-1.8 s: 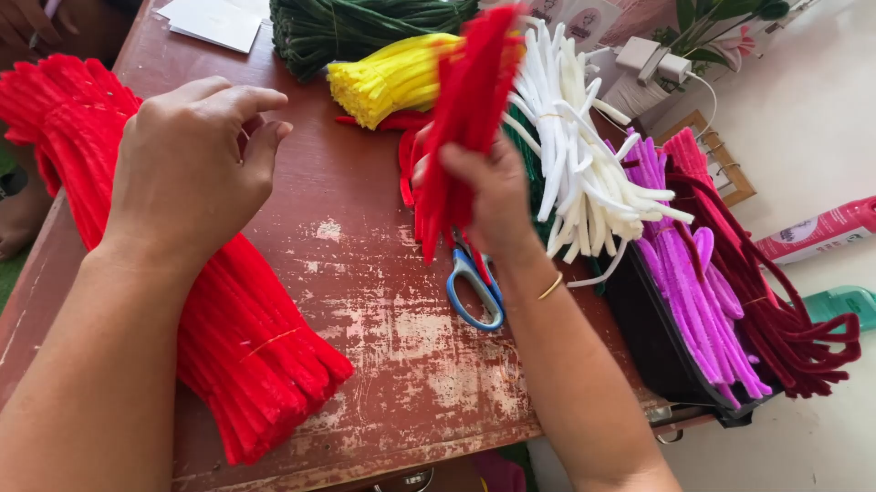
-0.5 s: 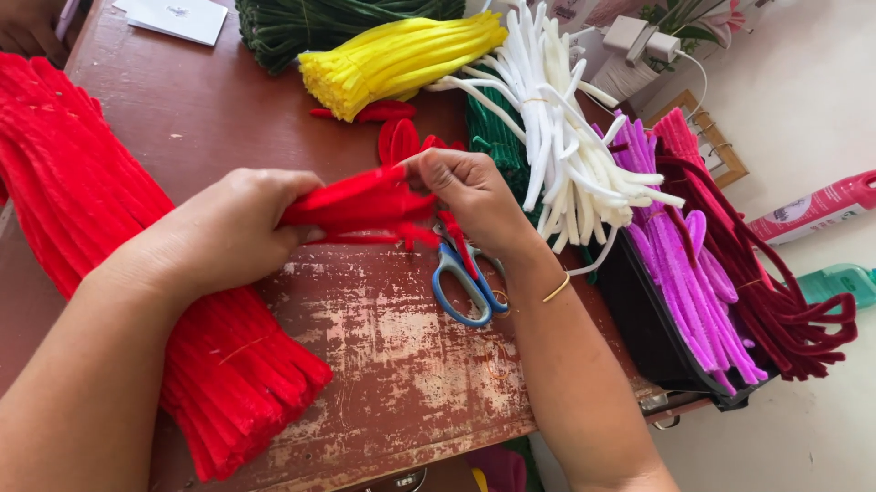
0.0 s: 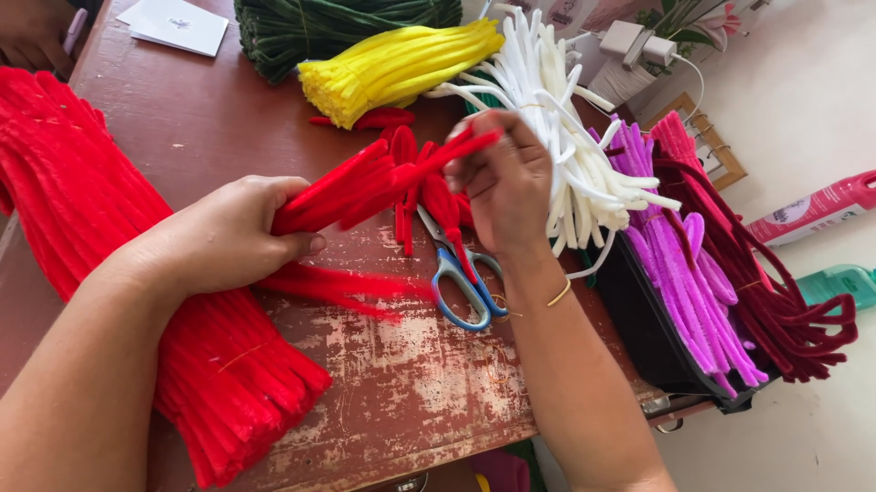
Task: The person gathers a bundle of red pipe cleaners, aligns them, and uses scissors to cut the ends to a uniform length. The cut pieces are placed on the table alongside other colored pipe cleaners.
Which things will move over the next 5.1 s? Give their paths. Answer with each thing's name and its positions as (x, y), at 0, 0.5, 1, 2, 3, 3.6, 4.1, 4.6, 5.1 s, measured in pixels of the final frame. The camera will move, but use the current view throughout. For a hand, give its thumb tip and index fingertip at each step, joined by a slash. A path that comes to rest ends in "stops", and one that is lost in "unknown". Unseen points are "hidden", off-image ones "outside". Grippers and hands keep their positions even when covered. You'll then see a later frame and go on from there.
small bunch of folded red pipe cleaners: (335, 194) (305, 153) (328, 159) (325, 168) (328, 178) (343, 199) (299, 121) (314, 167) (305, 238)
left hand: (300, 244)/(313, 242) (313, 204)/(303, 203) (332, 206)/(305, 205) (326, 221)/(336, 208) (341, 227)/(359, 196) (339, 231)/(360, 205) (306, 160)/(311, 116) (277, 195)/(312, 149) (268, 137)/(246, 99)
right hand: (480, 124)/(477, 126) (353, 244)/(335, 217) (384, 226)/(380, 222) (389, 177)/(395, 156) (382, 185)/(399, 190) (375, 197)/(377, 175) (350, 251)/(372, 249) (424, 182)/(424, 190) (301, 372)/(327, 357)

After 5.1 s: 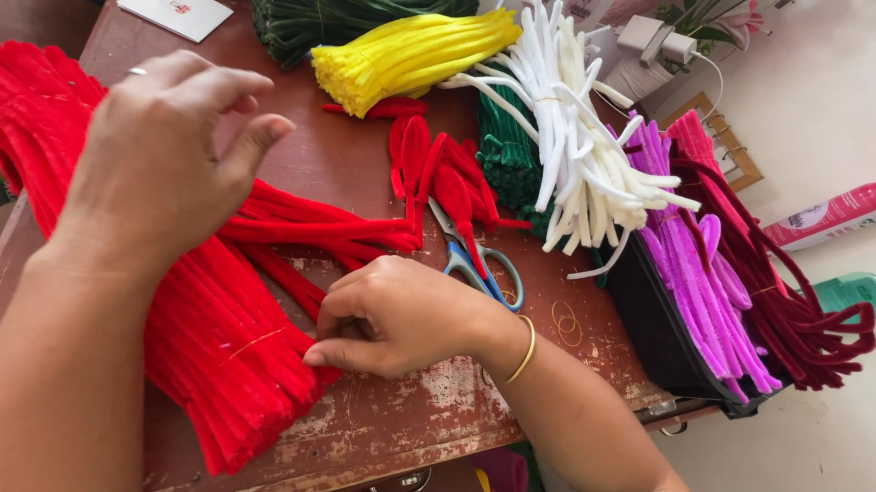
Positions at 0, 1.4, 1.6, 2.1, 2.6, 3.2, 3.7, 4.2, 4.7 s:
single red pipe cleaner: hidden hidden hidden (645, 352) (410, 263) (464, 284) (385, 352) (379, 354) (345, 166)
left hand: (281, 123)/(260, 84) (287, 146)/(281, 125) (289, 150)/(287, 130) (299, 130)/(293, 121) (346, 170)/(353, 137) (351, 157)/(382, 176) (399, 214)/(413, 185) (407, 219)/(416, 210) (258, 89)/(241, 98)
right hand: (310, 363)/(336, 349) (331, 369)/(336, 365) (356, 368)/(376, 367) (702, 463)/(667, 436) (537, 407)/(536, 415) (616, 273)/(618, 269) (401, 225)/(413, 194) (403, 230)/(449, 238) (396, 246)/(398, 217)

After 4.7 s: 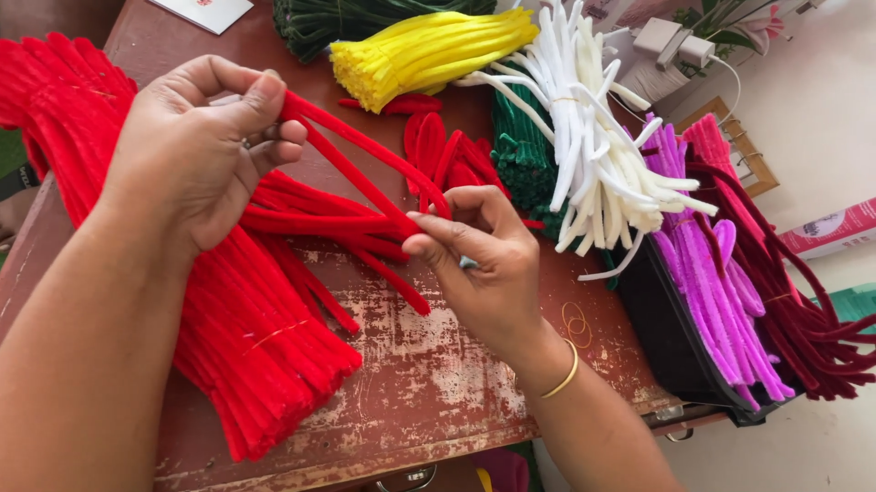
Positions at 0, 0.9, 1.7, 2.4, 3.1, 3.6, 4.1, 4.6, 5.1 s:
small bunch of folded red pipe cleaners: (318, 216) (318, 216) (318, 216) (318, 216) (318, 216) (312, 206) (481, 137) (410, 162) (373, 167)
single red pipe cleaner: (363, 161) (352, 156) (352, 194) (359, 208) (379, 161) hidden hidden hidden hidden
left hand: (280, 83)/(262, 91) (263, 67)/(234, 80) (353, 218)/(348, 100) (387, 257)/(390, 181) (405, 177)/(393, 140) outside/(127, 8) (268, 48)/(258, 40) (291, 81)/(287, 82) (418, 233)/(408, 94)
right hand: (411, 242)/(414, 213) (418, 234)/(426, 215) (399, 237)/(407, 212) (416, 263)/(416, 237) (437, 214)/(428, 191) (344, 261)/(357, 173) (408, 167)/(403, 157) (348, 211)/(360, 215) (327, 251)/(361, 179)

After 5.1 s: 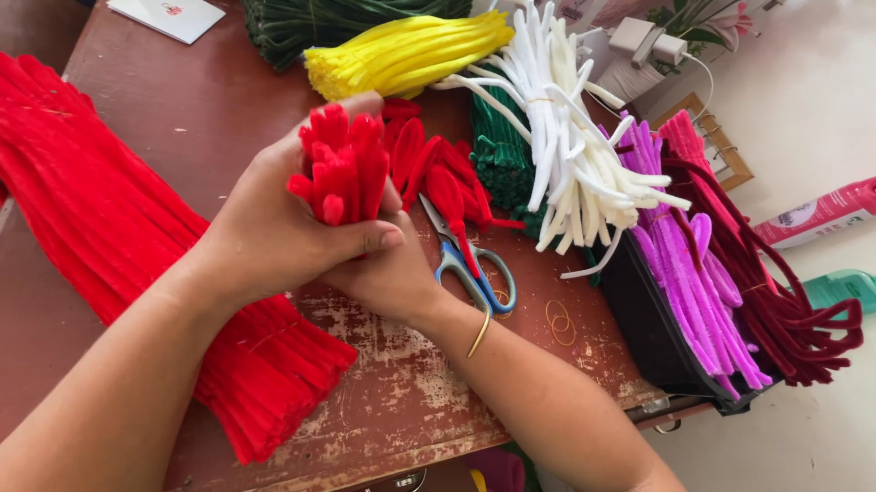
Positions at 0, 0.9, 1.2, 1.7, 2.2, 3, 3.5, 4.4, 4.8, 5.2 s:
small bunch of folded red pipe cleaners: (345, 171) (335, 175) (315, 185) (330, 241) (248, 144) (306, 197) (283, 188) stops
large banded bundle of red pipe cleaners: (144, 246) (144, 246) (144, 246) (144, 246) (144, 246) (144, 246) (154, 249) (169, 242) (162, 245) (176, 254)
left hand: (393, 235)/(376, 97) (394, 228)/(363, 233) (394, 233)/(385, 212) (400, 244)/(383, 224) (304, 97)/(318, 159) (151, 119)/outside (167, 137)/(9, 73) (186, 63)/outside (185, 64)/outside (206, 76)/outside
right hand: (305, 257)/(336, 183) (325, 227)/(241, 27) (236, 197)/(190, 64) (260, 171)/(217, 83) (298, 230)/(308, 130) (326, 258)/(380, 179) (293, 240)/(290, 230) (303, 251)/(294, 234) (374, 170)/(348, 178) (272, 279)/(276, 262)

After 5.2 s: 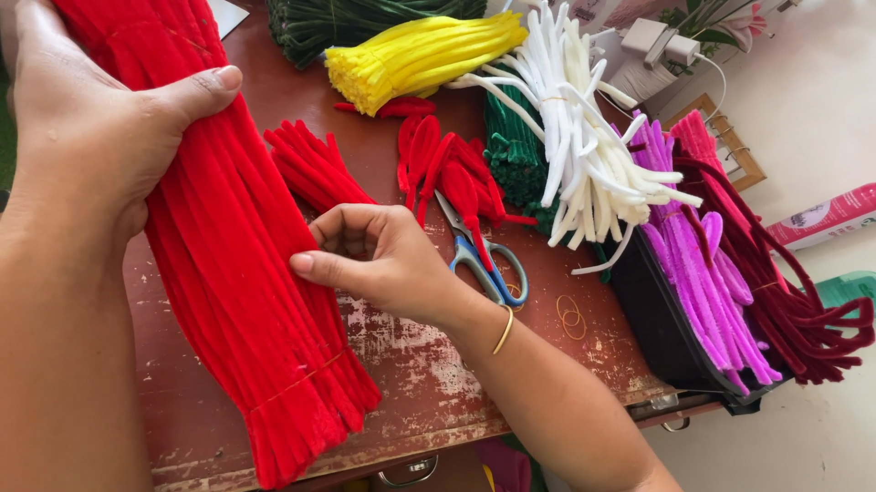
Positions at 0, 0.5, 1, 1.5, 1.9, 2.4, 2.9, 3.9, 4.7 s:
large banded bundle of red pipe cleaners: (226, 232) (236, 234) (237, 230) (187, 202) (212, 203) (215, 207) (209, 217) (253, 230) (253, 231)
handful of long red pipe cleaners: hidden hidden (384, 185) (358, 214) (325, 175) (394, 159) (489, 143) (349, 185) (359, 178)
left hand: (239, 73)/outside (250, 65)/outside (255, 71)/outside (185, 34)/(81, 27) (191, 22)/outside (190, 32)/outside (205, 44)/outside (255, 57)/outside (256, 56)/outside
right hand: (297, 266)/(299, 251) (319, 255)/(305, 235) (387, 190)/(378, 196) (407, 260)/(409, 269) (336, 226)/(346, 220) (386, 211)/(379, 194) (461, 127)/(457, 163) (328, 257)/(329, 237) (336, 244)/(346, 224)

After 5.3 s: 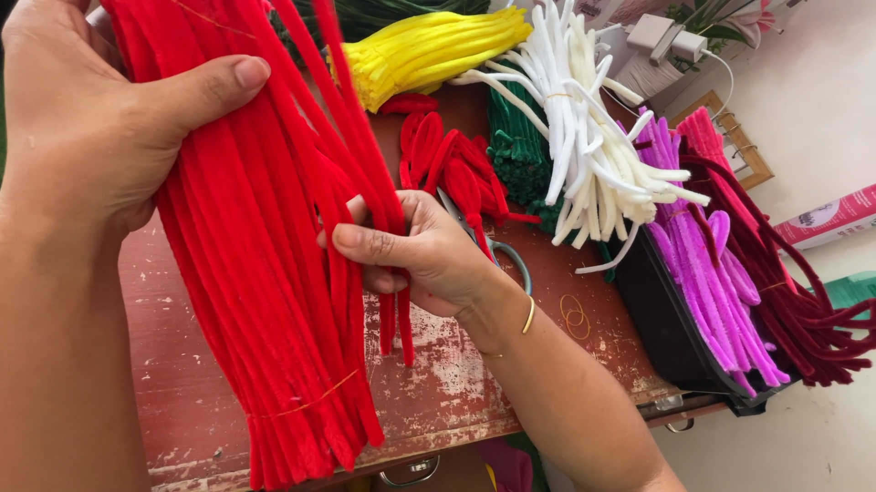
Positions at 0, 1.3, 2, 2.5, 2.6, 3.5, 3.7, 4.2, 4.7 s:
large banded bundle of red pipe cleaners: (249, 232) (166, 236) (163, 268) stops
handful of long red pipe cleaners: (372, 178) (572, 121) (539, 139) (488, 156) (457, 179) (195, 113) (186, 112) (181, 100) (195, 109)
left hand: (272, 62)/outside (188, 122)/(63, 71) (175, 127)/outside (357, 154)/(351, 119) (368, 149)/(367, 110) outside outside outside outside
right hand: (343, 235)/(349, 233) (567, 101)/(545, 108) (546, 97)/(522, 111) (482, 127)/(468, 142) (438, 166)/(431, 185) (383, 231)/(379, 202) (394, 213)/(377, 203) (397, 204)/(393, 194) (452, 173)/(410, 139)

